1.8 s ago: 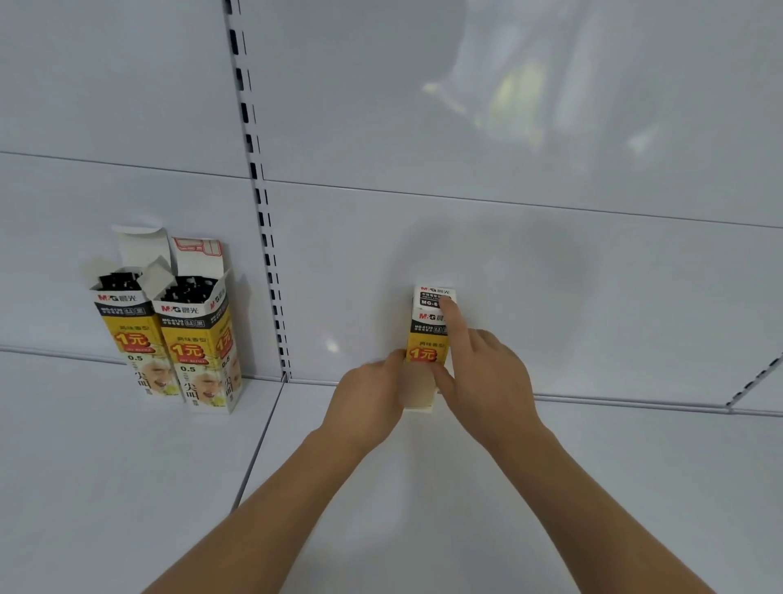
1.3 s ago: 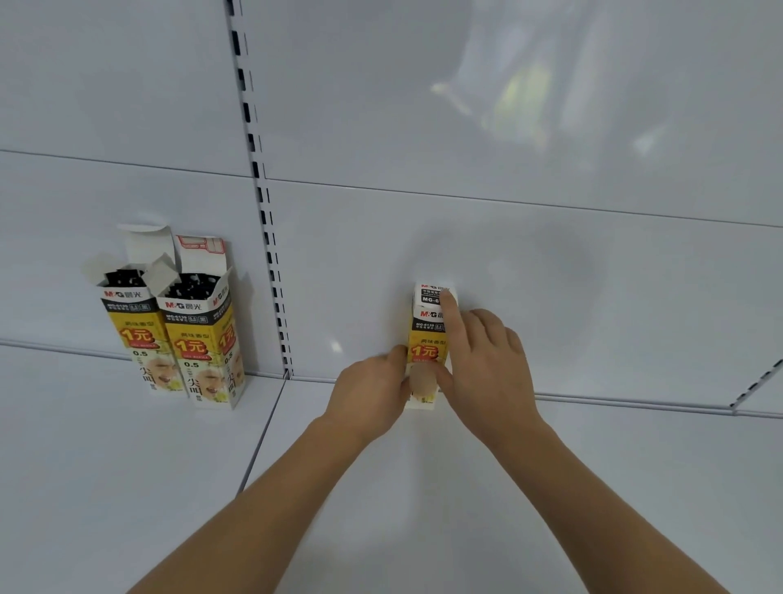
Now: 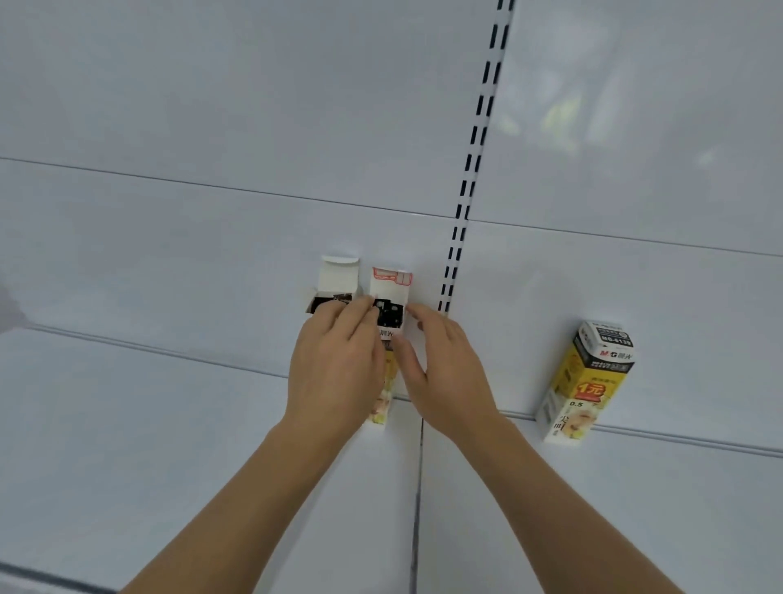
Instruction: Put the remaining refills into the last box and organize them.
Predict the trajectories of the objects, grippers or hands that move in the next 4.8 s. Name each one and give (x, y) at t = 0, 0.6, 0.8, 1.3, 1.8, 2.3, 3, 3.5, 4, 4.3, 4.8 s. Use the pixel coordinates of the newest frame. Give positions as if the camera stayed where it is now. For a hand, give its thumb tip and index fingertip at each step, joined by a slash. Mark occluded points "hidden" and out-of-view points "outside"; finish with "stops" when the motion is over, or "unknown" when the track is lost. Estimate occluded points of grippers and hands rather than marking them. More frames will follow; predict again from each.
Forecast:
yellow M&G refill box with red-marked lid: (387, 349) (453, 401) (508, 429) (531, 438) (532, 440) (528, 439) (521, 399) (529, 376) (538, 376) (541, 376) (552, 364)
left hand: (366, 329)/(368, 314) (440, 353)/(443, 333) (502, 374)/(511, 364) (539, 389)/(543, 373) (538, 381)/(532, 364) (523, 403)/(528, 380) (517, 437)/(498, 393) (514, 416)/(497, 401) (521, 417)/(502, 400) (522, 418)/(500, 399) (430, 393)/(416, 362)
right hand: (399, 338)/(407, 311) (470, 373)/(477, 337) (538, 400)/(535, 362) (572, 395)/(553, 372) (563, 389)/(566, 383) (562, 413)/(544, 382) (541, 403)/(554, 351) (550, 377)/(557, 328) (555, 378)/(561, 322) (556, 380)/(568, 318) (473, 396)/(483, 351)

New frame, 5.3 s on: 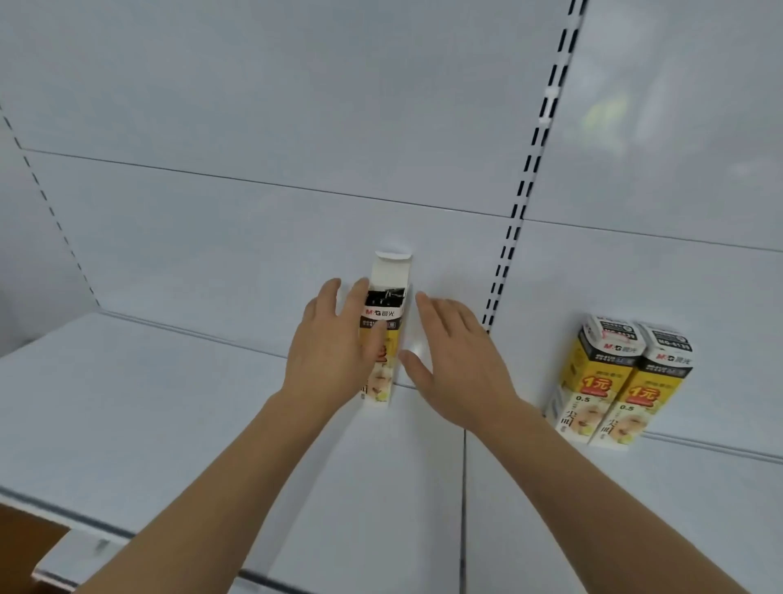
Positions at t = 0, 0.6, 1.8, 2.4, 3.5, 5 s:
yellow M&G refill box: (384, 343) (384, 343) (593, 449) (605, 446) (595, 445) (583, 436)
left hand: (380, 324)/(359, 282) (381, 313)/(394, 299) (580, 388)/(588, 380) (603, 384)/(593, 363) (574, 373)/(577, 363) (588, 446)/(565, 377)
right hand: (407, 349)/(426, 296) (401, 330)/(397, 300) (625, 407)/(611, 386) (625, 402)/(639, 387) (638, 395)/(616, 380) (589, 442)/(604, 384)

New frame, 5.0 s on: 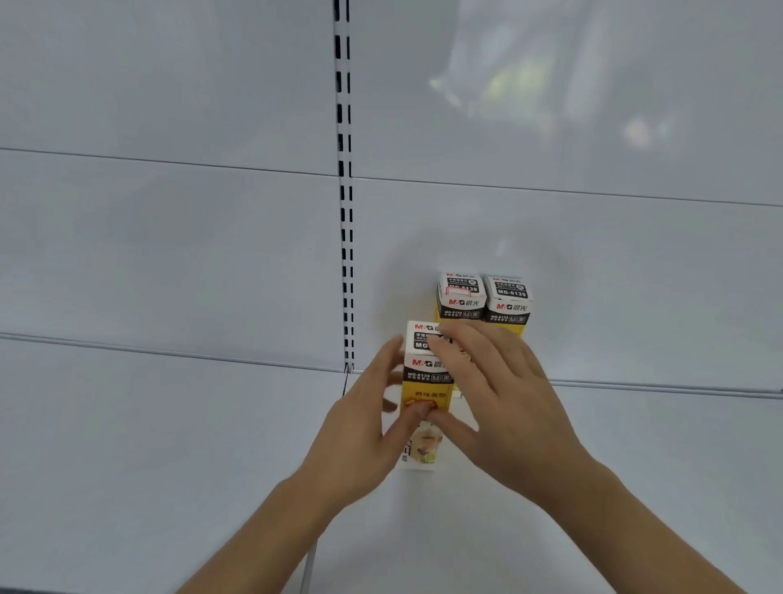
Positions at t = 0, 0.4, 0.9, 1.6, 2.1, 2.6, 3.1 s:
yellow M&G refill box: (505, 318) (505, 318) (505, 318) (500, 332) (501, 335) (495, 333) (495, 335)
yellow M&G refill box with red-marked lid: (460, 312) (460, 312) (460, 312) (473, 329) (477, 331) (468, 329) (468, 331)
yellow M&G refill box: (426, 393) (404, 352) (411, 333) (421, 333) stops
left hand: (428, 402)/(409, 337) (400, 373)/(392, 317) (413, 355)/(395, 303) (415, 322)/(418, 268) (425, 335)/(444, 272) (427, 332)/(435, 275) (426, 335)/(436, 277)
right hand: (431, 398)/(443, 339) (412, 356)/(423, 301) (419, 337)/(428, 285) (478, 337)/(495, 274) (478, 351)/(491, 281) (477, 347)/(485, 284) (473, 347)/(483, 289)

